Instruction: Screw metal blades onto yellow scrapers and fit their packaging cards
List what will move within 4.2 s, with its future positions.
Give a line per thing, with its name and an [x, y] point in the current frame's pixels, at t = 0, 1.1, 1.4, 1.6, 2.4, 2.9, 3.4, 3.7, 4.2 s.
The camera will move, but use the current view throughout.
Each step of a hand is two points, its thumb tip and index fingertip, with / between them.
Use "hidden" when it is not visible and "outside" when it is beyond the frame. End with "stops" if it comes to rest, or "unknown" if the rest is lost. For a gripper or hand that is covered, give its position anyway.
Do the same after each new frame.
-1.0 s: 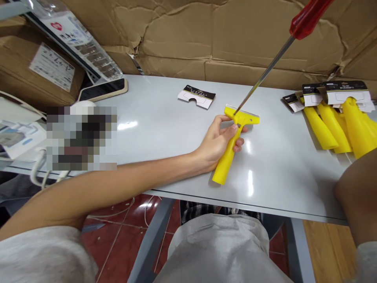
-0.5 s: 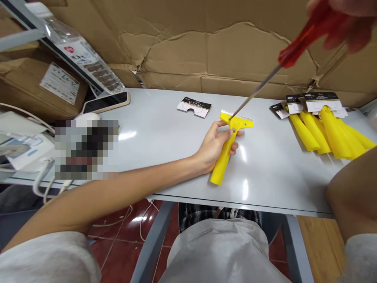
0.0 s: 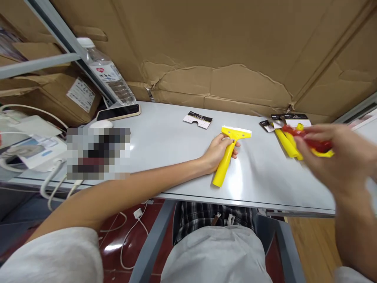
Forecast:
yellow scraper with metal blade: [229, 153] [229, 144] [231, 144] [232, 143] [232, 142] [235, 139] [237, 139] [236, 144] [234, 148]
red-handled screwdriver: [297, 134] [271, 142] stops
left hand: [234, 141]/[233, 138] [230, 131]/[228, 126] [230, 130]/[226, 129] [229, 126]/[226, 126] [229, 124]/[222, 124] [213, 103]/[212, 110] [208, 113]/[208, 106] [223, 123]/[223, 116] [223, 127]/[224, 123]
right hand: [292, 146]/[304, 146] [222, 139]/[228, 132] [222, 145]/[228, 132] [226, 140]/[228, 133] [230, 137]/[225, 139] [231, 139]/[230, 137] [234, 135]/[228, 136] [232, 139]/[225, 131] [229, 142]/[221, 134]

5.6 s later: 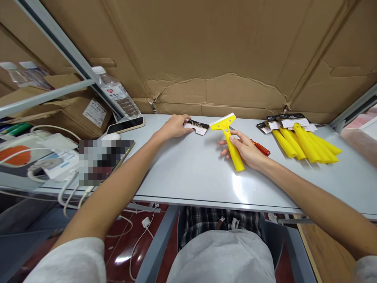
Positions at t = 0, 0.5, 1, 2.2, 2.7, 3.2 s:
yellow scraper with metal blade: [231, 144] [240, 133] [252, 121] [236, 132] [240, 129] [230, 118]
black and white packaging card: [197, 127] [210, 125] [224, 135] [226, 142] [230, 132] [228, 128]
left hand: [194, 131]/[192, 120] [205, 131]/[202, 109] [219, 142]/[219, 120] [224, 144]/[222, 140] [225, 135]/[215, 125] [226, 135]/[227, 140]
right hand: [228, 136]/[226, 134] [238, 125]/[238, 125] [255, 115]/[261, 117] [236, 129]/[243, 127] [232, 135]/[240, 128] [248, 118]/[240, 126]

